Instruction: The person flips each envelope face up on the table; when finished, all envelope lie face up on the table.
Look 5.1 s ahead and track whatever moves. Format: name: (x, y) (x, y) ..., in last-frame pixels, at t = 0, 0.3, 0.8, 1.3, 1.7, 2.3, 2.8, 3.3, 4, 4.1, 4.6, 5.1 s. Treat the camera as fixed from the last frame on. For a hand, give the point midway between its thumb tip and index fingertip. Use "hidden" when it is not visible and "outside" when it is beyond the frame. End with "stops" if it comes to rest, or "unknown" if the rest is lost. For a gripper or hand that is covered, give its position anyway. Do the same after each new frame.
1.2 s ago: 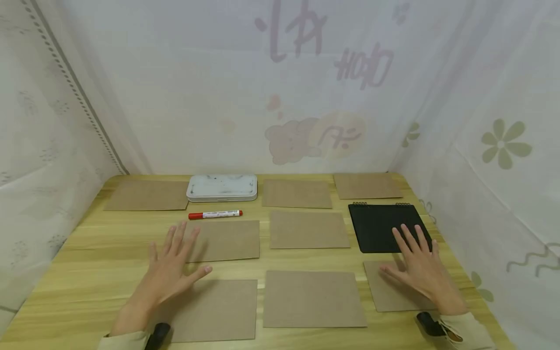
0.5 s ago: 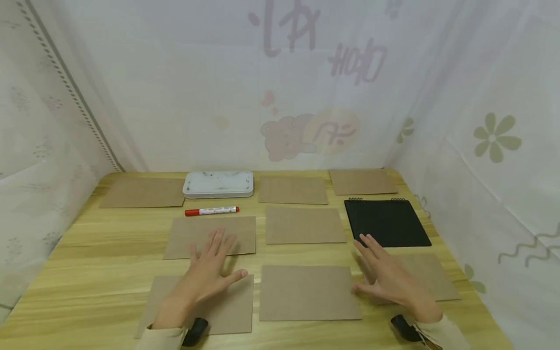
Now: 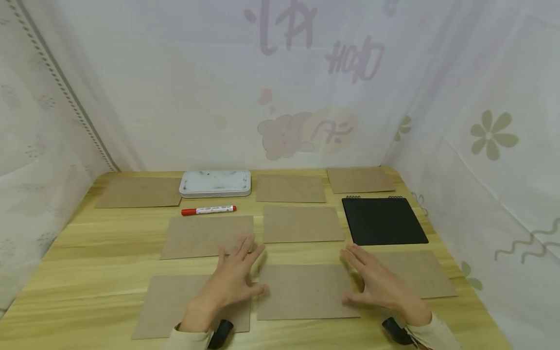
left hand: (259, 269) (266, 292) (265, 300) (266, 300) (266, 303) (264, 307) (264, 308) (264, 310) (289, 315) (290, 316) (286, 314) (281, 301)
right hand: (338, 277) (338, 295) (339, 300) (339, 300) (338, 301) (340, 291) (342, 289) (341, 283) (341, 284) (340, 284) (341, 282) (352, 270)

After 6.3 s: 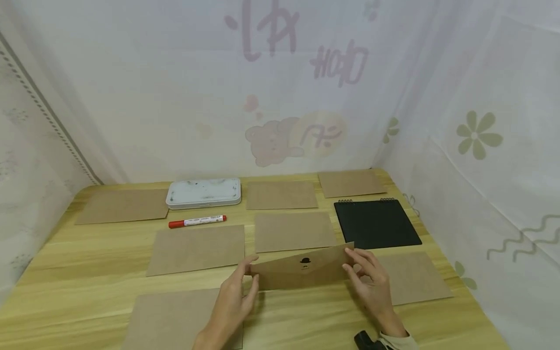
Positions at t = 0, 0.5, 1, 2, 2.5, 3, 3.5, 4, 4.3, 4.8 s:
brown envelope with hat print: (304, 269) (304, 274) (303, 277) (306, 289) (307, 290) stops
left hand: (250, 273) (253, 273) (260, 276) (267, 293) (270, 295) (272, 299) (247, 274) (255, 246) stops
right hand: (340, 260) (341, 264) (336, 267) (332, 277) (330, 283) (330, 285) (353, 262) (334, 240) (326, 239) (326, 240)

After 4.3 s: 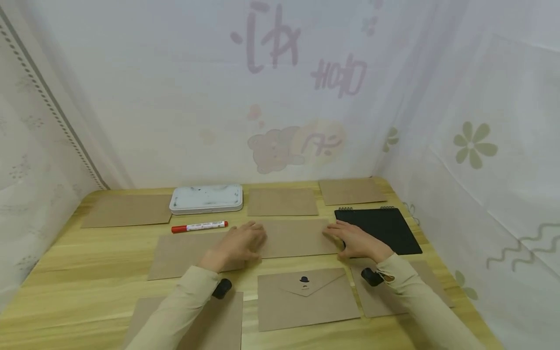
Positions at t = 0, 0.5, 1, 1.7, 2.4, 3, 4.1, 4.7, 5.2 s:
brown envelope with hat print: (295, 238) (296, 238) (296, 236) (296, 229) (295, 228) (293, 226) (292, 224) (294, 227) (291, 239)
left hand: (257, 247) (257, 250) (259, 246) (257, 241) (255, 237) (254, 237) (252, 224) (260, 235) (259, 245)
right hand: (326, 245) (326, 246) (325, 242) (324, 217) (317, 219) (314, 216) (318, 214) (320, 219) (313, 235)

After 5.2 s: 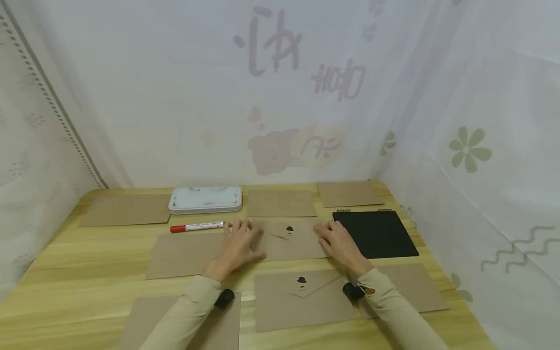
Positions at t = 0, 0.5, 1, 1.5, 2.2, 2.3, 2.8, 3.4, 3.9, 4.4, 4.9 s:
brown envelope with hat print: (281, 203) (281, 203) (281, 203) (281, 203) (282, 201) (282, 201) (282, 200) (283, 199) (283, 196) (284, 195) (284, 191)
left hand: (258, 245) (258, 248) (254, 232) (246, 212) (249, 211) (249, 211) (249, 211) (248, 207) (246, 203) (246, 199) (245, 196)
right hand: (311, 236) (310, 240) (311, 239) (313, 220) (306, 212) (307, 212) (305, 211) (306, 207) (307, 204) (309, 199) (308, 186)

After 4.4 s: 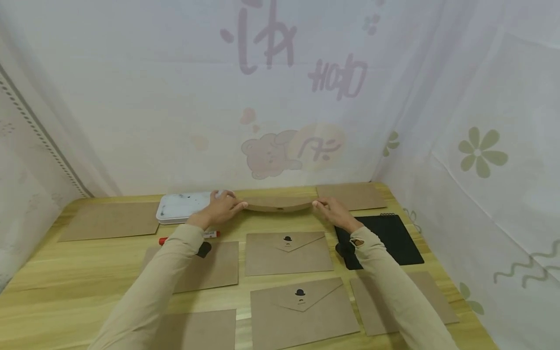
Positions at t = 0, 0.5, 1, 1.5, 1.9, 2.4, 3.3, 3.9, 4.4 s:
brown envelope with hat print: (279, 204) (279, 200) (277, 195) (278, 192) (278, 194) (281, 195) (278, 205) stops
left hand: (240, 206) (238, 203) (237, 202) (238, 195) (234, 186) (242, 196) (242, 202) (241, 214) (249, 211)
right hand: (307, 205) (306, 191) (303, 188) (303, 185) (304, 186) (305, 188) (299, 203) (293, 211) (310, 207)

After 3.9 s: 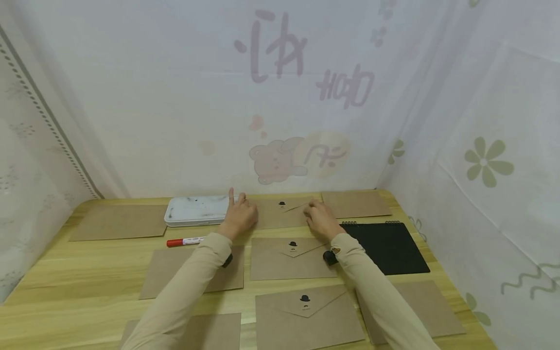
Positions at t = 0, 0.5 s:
right hand: (299, 216) (316, 212)

